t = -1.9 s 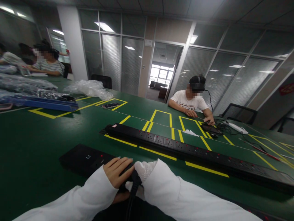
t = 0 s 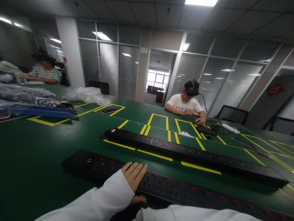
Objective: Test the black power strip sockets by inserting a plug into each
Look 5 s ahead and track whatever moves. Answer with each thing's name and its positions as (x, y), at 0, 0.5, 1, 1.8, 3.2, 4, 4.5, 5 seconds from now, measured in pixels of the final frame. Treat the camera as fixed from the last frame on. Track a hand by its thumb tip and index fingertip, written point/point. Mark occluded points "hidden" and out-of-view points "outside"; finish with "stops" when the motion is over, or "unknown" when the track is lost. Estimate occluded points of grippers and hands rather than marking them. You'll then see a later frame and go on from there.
black power strip with L1 label: (108, 172) (96, 167) (88, 165) stops
black plug with cable: hidden (154, 162) (144, 168) (129, 177) stops
left hand: (144, 185)/(147, 167) (133, 189)/(135, 165) (126, 188)/(131, 166) (123, 176)/(129, 166) (122, 173)/(129, 166) (124, 179)/(130, 166) (122, 173)/(129, 166) (124, 178)/(129, 166)

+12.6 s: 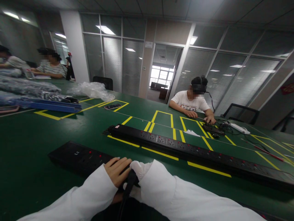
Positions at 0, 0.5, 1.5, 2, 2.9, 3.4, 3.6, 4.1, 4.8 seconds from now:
black power strip with L1 label: (91, 162) (91, 162) (92, 162) (92, 162) (91, 162) (92, 162) (92, 162) (91, 163) (97, 166)
black plug with cable: (132, 177) (132, 177) hidden hidden (133, 177) (133, 178) (132, 180) (147, 161) (157, 164)
left hand: (127, 168)/(132, 168) (127, 169)/(132, 167) (127, 169)/(132, 167) (126, 170)/(133, 167) (126, 168)/(132, 168) (128, 181)/(132, 168) (129, 185)/(132, 169) (125, 185)/(136, 164) (141, 189)/(147, 166)

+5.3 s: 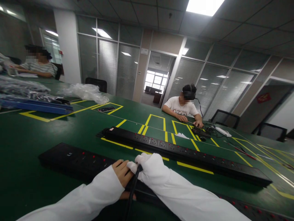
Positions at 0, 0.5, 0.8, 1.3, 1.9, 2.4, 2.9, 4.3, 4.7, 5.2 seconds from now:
black plug with cable: (139, 168) (135, 182) (132, 187) (133, 184) (135, 182) stops
left hand: (135, 189)/(137, 168) (130, 190)/(134, 166) (126, 188)/(135, 166) (127, 171)/(137, 165) (129, 188)/(134, 168) (124, 171)/(135, 168) (125, 170)/(136, 167) (124, 171)/(135, 168) (125, 173)/(133, 169) (131, 187)/(134, 169)
right hand: (128, 166)/(137, 163) (131, 177)/(134, 165) (129, 189)/(124, 165) (128, 178)/(129, 158) (129, 181)/(128, 160) (130, 180)/(127, 159) (130, 180)/(127, 158) stops

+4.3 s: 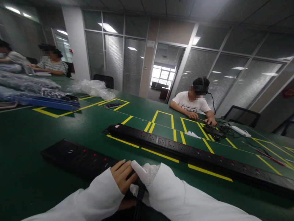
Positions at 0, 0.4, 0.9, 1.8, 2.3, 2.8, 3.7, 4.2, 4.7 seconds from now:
left hand: (130, 174)/(141, 171) (130, 175)/(139, 172) (137, 193)/(140, 172) (135, 193)/(141, 171) (131, 177)/(141, 171) (133, 187)/(140, 172) (134, 183)/(140, 173) (131, 180)/(139, 173) (135, 193)/(140, 174)

